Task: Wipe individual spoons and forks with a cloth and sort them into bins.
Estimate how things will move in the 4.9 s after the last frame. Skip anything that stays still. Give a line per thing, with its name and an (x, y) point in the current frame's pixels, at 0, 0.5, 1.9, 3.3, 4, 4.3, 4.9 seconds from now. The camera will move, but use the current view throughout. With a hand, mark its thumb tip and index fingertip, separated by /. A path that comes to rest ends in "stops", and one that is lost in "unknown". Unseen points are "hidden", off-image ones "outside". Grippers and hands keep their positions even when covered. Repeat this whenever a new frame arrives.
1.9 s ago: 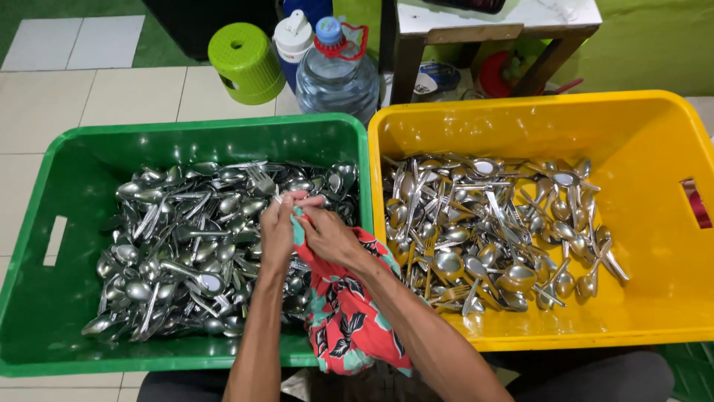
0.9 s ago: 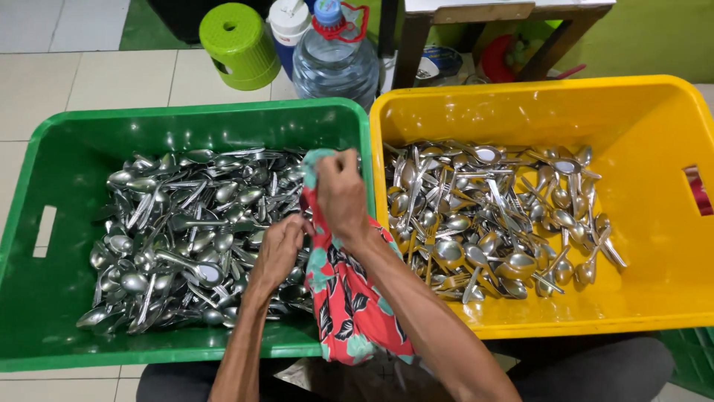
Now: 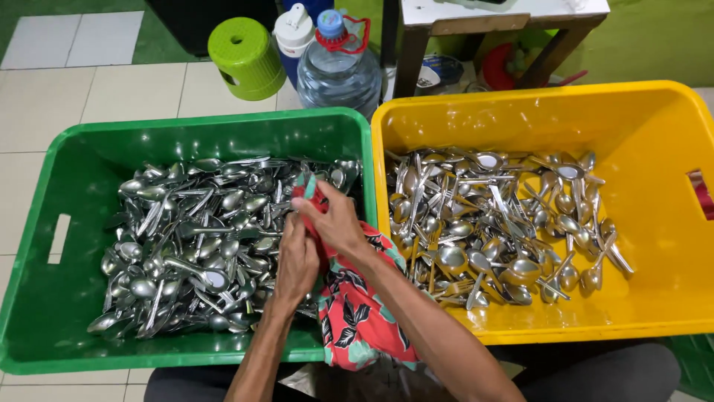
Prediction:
steel fork: (301, 203) hidden (247, 198) (311, 199) (317, 211) (283, 211) (353, 154)
left hand: (308, 236)/(318, 212) (286, 188)/(307, 201) (245, 202)/(264, 198) (297, 221)/(311, 221) (306, 220)/(309, 234) (282, 199)/(286, 199) (296, 158)/(304, 134)
right hand: (292, 206)/(297, 192) (283, 223)/(298, 236) (304, 211)/(296, 245) (339, 175)/(332, 158) (305, 196)/(303, 199) (291, 242)/(293, 247) (295, 284)/(309, 282)

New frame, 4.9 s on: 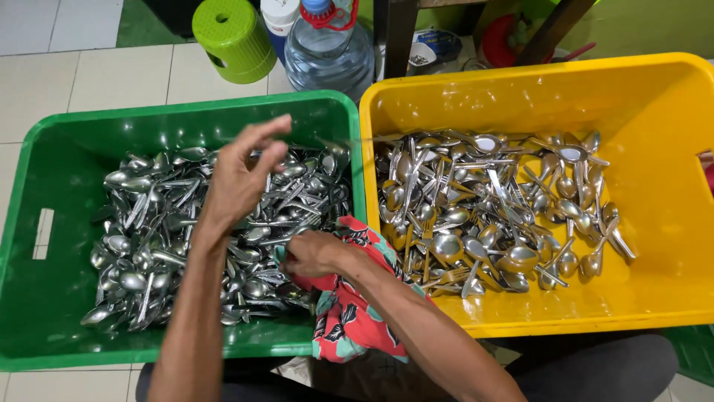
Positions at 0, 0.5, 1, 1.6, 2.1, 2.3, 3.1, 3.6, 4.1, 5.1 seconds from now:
red floral cloth: (355, 304) (351, 306) (353, 305) (346, 294) (346, 293) (350, 296) (347, 279) (351, 300) (353, 296) (347, 284)
steel spoon: hidden hidden (221, 171) (271, 203) (273, 198) (271, 212) (297, 201) (279, 192) (290, 185) (278, 210)
left hand: (280, 148)/(288, 121) (243, 211)/(230, 191) (236, 164)/(225, 169) (266, 205)/(277, 205) (270, 215)/(280, 212) (274, 222)/(283, 216) (281, 230)/(291, 236) (262, 222)/(283, 224) (264, 219)/(282, 217) (248, 242)/(260, 236)
right hand: (289, 276)/(304, 274) (286, 273)/(301, 270) (293, 262)/(282, 259) (289, 200)/(284, 184) (301, 186)/(293, 164) (287, 208)/(271, 197) (315, 167)/(326, 173) (283, 226)/(261, 208) (300, 200)/(283, 187) (293, 190)/(305, 200)

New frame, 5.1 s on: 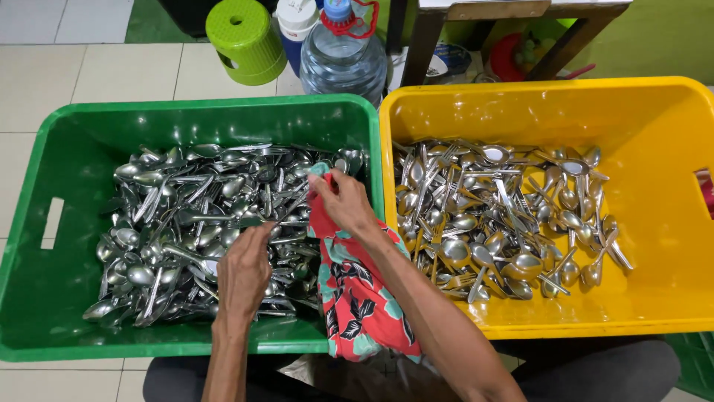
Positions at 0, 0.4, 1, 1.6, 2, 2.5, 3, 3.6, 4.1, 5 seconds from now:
steel spoon: (292, 208) (296, 202) (294, 208) (237, 223) (274, 191) (333, 184) (340, 185) (324, 178) (205, 195) (252, 204)
left hand: (262, 237)/(273, 232) (268, 238)/(281, 248) (279, 236)/(286, 243) (213, 219)/(211, 230) (262, 175)/(260, 199) (320, 199)/(341, 209) (349, 256)/(349, 259) (322, 229)/(318, 222) (184, 205)/(185, 203) (233, 172)/(232, 182)
right hand: (309, 189)/(319, 199) (338, 172)/(334, 179) (306, 202)/(301, 197) (328, 184)/(315, 176) (304, 201)/(287, 191) (335, 177)/(322, 175) (343, 164)/(335, 170) (336, 180)/(326, 171) (339, 175)/(325, 169) (280, 229)/(290, 235)

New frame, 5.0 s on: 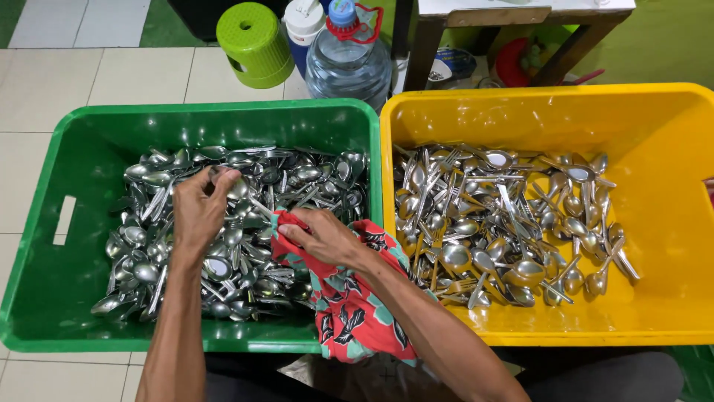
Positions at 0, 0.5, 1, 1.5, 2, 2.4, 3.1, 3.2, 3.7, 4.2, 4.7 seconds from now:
red floral cloth: (348, 293) (347, 296) (353, 293) (360, 297) (363, 305) (356, 302) (365, 312) stops
steel spoon: (257, 204) (255, 180) (287, 196) (283, 214) (306, 221) (315, 230) (270, 186) (339, 185) hidden hidden hidden
left hand: (238, 173)/(237, 182) (272, 191)/(293, 191) (282, 221)/(299, 225) (282, 232)/(296, 231) (312, 248)/(317, 239) (296, 187)/(312, 175) (213, 151)/(224, 139) (293, 143)/(306, 129) (277, 200)/(264, 201) (265, 206)/(261, 209) (322, 215)/(313, 188)
right hand: (283, 229)/(293, 236) (289, 228)/(300, 240) (302, 197)/(299, 191) (312, 190)/(310, 187) (286, 213)/(308, 218) (292, 212)/(313, 232) (297, 271)/(308, 270) (300, 268)/(307, 268) (299, 271)/(311, 271) (301, 268)/(312, 269) (306, 272)/(319, 271)

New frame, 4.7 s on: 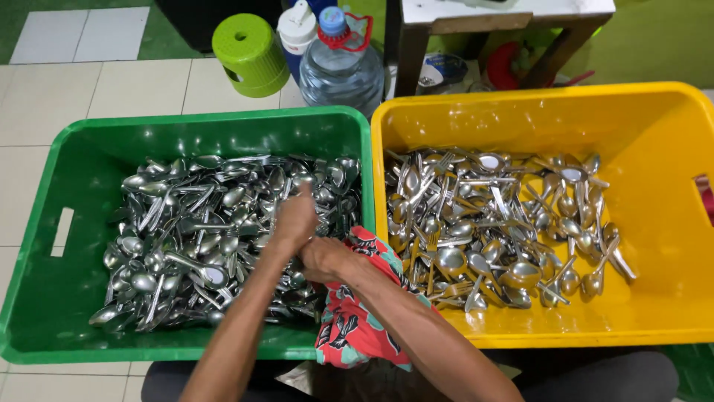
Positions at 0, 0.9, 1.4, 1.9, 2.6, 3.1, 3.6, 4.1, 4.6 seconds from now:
red floral cloth: (359, 310) (356, 296) (359, 292) (356, 287) (361, 297) (357, 282) (351, 275) (357, 293) (367, 293)
steel spoon: (301, 195) (290, 199) (294, 203) (297, 202) (290, 196) (296, 195) (273, 187) (317, 195) (340, 193)
left hand: (317, 219)/(307, 193) (280, 217)/(293, 229) (281, 220)/(293, 231) (285, 222)/(288, 228) (281, 222)/(294, 225) (284, 224)/(292, 225) (269, 216)/(279, 214) (317, 221)/(318, 232) (348, 259)/(332, 246)
right hand: (302, 276)/(315, 275) (305, 192)/(297, 184) (324, 173)/(325, 168) (334, 168)/(332, 157) (304, 199)/(289, 183) (332, 170)/(323, 156) (339, 161)/(323, 163) (316, 196)/(308, 190) (344, 186)/(334, 193)

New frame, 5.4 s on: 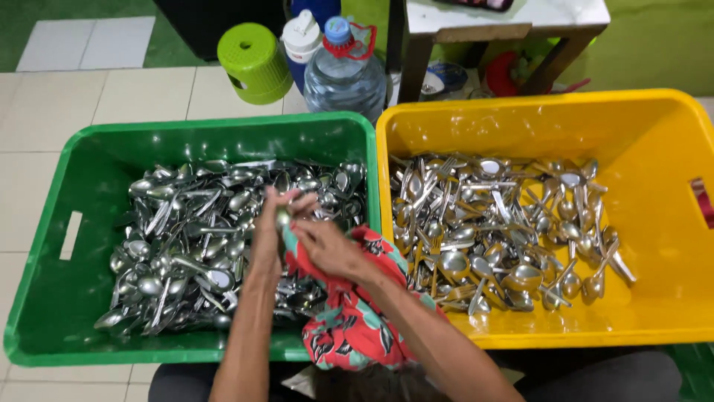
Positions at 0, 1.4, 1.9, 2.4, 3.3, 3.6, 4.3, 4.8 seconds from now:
red floral cloth: (355, 307) (346, 301) (350, 299) (355, 302) (350, 308) (340, 301) (354, 311) (350, 307)
steel spoon: (290, 228) (288, 224) (286, 217) (279, 209) (242, 220) (270, 249) (260, 222) (258, 207)
left hand: (269, 186)/(299, 189) (294, 236)/(305, 254) (281, 232)/(294, 232) (274, 230)/(276, 222) (219, 192)/(236, 188) (242, 188)/(265, 202) (219, 194)/(237, 199) (244, 188)/(256, 188)
right hand: (298, 243)/(290, 253) (293, 203)/(288, 195) (321, 188)/(323, 180) (301, 212)/(292, 205) (284, 251)/(293, 265) (307, 213)/(310, 184) (283, 257)/(282, 245) (292, 238)/(297, 234)

